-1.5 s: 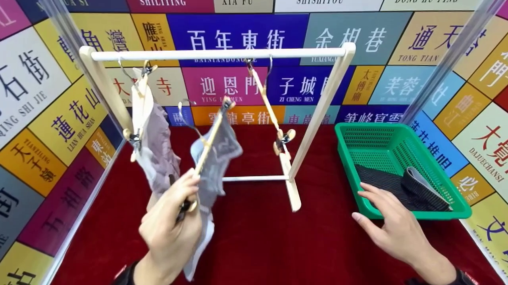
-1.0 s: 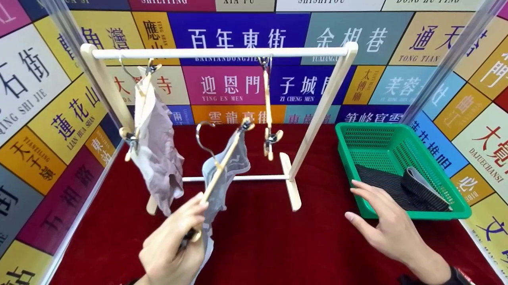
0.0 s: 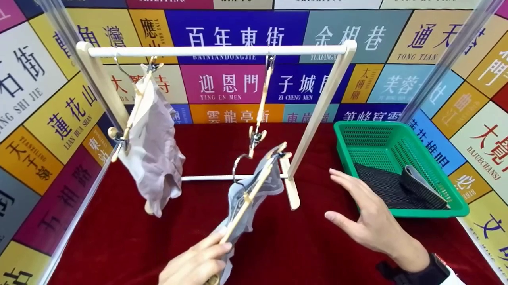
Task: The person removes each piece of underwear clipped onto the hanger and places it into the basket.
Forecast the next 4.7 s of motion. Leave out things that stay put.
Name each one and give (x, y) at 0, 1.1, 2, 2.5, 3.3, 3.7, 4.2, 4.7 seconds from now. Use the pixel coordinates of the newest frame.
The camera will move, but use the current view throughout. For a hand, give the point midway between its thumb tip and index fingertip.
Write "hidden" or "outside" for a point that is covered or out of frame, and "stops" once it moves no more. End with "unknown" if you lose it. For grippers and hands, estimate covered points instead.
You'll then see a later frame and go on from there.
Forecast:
gray boxer briefs: (245, 209) (284, 227) (287, 231) (289, 228) (296, 227) (294, 229) (282, 244) (282, 245)
wooden clip hanger: (250, 199) (282, 219) (283, 210) (282, 206) (289, 205) stops
left hand: (224, 262) (243, 266) (240, 219) (248, 204) (258, 203) (260, 201) stops
right hand: (333, 191) (329, 178) (343, 193) (345, 198) (349, 197) (350, 195) (351, 189) (332, 193)

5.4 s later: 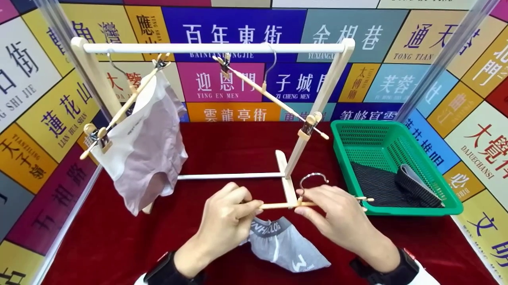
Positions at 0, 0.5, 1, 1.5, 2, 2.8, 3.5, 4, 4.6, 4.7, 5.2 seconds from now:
gray boxer briefs: (284, 245) (286, 244) (283, 244) (271, 248) stops
wooden clip hanger: (300, 204) (307, 204) (313, 203) (314, 201) (306, 204) (261, 191) (216, 151) (205, 114) (199, 92) stops
left hand: (268, 201) (268, 199) (266, 204) (266, 200) (271, 204) (237, 201) (204, 172) (197, 141) (191, 115) stops
right hand: (301, 200) (309, 203) (314, 203) (314, 201) (307, 203) (305, 196) (301, 205) (298, 209) (294, 213) (294, 213) (291, 219)

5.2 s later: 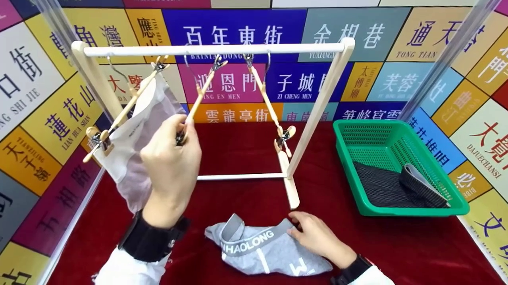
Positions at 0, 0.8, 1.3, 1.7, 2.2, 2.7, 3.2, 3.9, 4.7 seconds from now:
gray boxer briefs: (268, 249) (268, 248) (268, 246) (274, 241) (275, 231) (274, 223) (275, 215) (280, 205) (281, 221)
left hand: (192, 114) (190, 141) (219, 184) (237, 216) (240, 231) (232, 213) (229, 187) (256, 185) (295, 201)
right hand: (293, 220) (287, 225) (296, 223) (303, 217) (321, 206) (339, 196) (348, 184) (321, 184) (291, 192)

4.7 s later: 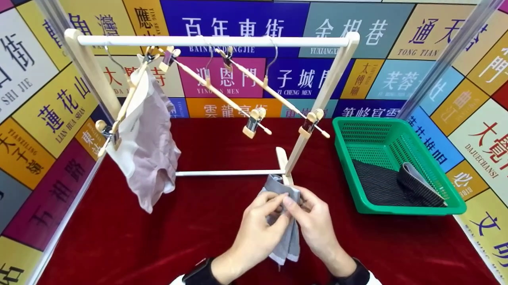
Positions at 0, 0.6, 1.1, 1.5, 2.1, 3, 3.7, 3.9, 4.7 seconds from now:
gray boxer briefs: (284, 220) (286, 219) (290, 221) (292, 218) (283, 231) (333, 199) hidden hidden (369, 161)
left hand: (294, 198) (272, 183) (280, 197) (283, 199) (298, 205) (288, 214) (263, 223) (258, 225) (219, 200)
right hand: (290, 189) (305, 189) (314, 190) (320, 190) (296, 209) (347, 168) unknown

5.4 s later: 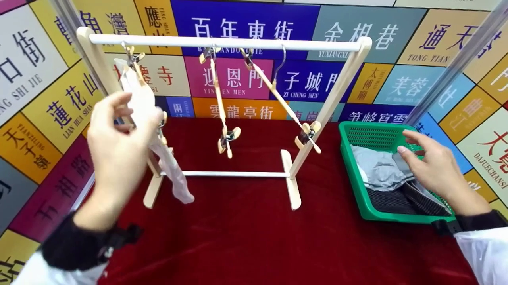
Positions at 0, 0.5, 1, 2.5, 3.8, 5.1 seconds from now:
pale pink underwear: (160, 142) (160, 142) (162, 140) (174, 179) (212, 210) (256, 219)
wooden clip hanger: (144, 85) (143, 87) (148, 85) (170, 142) (237, 185) (278, 203)
left hand: (153, 101) (154, 93) (164, 100) (167, 156) (224, 194) (262, 206)
right hand: (404, 137) (383, 151) (382, 157) (372, 167) (330, 177) (330, 197)

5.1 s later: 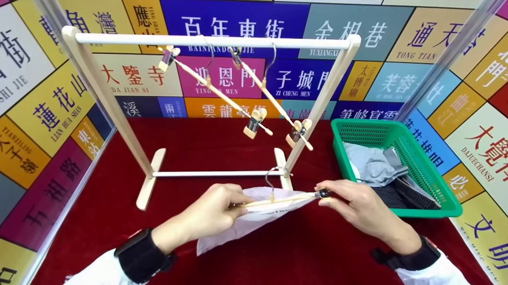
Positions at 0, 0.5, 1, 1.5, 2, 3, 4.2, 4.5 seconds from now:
pale pink underwear: (250, 218) (263, 223) (271, 233) (272, 240) (275, 240) (280, 238) (272, 240) (272, 240)
wooden clip hanger: (272, 201) (281, 209) (283, 207) (285, 199) (290, 203) (309, 201) (303, 199) (300, 201)
left hand: (256, 204) (262, 210) (265, 210) (269, 203) (273, 206) (268, 200) (262, 193) (263, 197)
right hand: (323, 194) (336, 202) (334, 198) (326, 188) (307, 196) (323, 199) (318, 197) (315, 198)

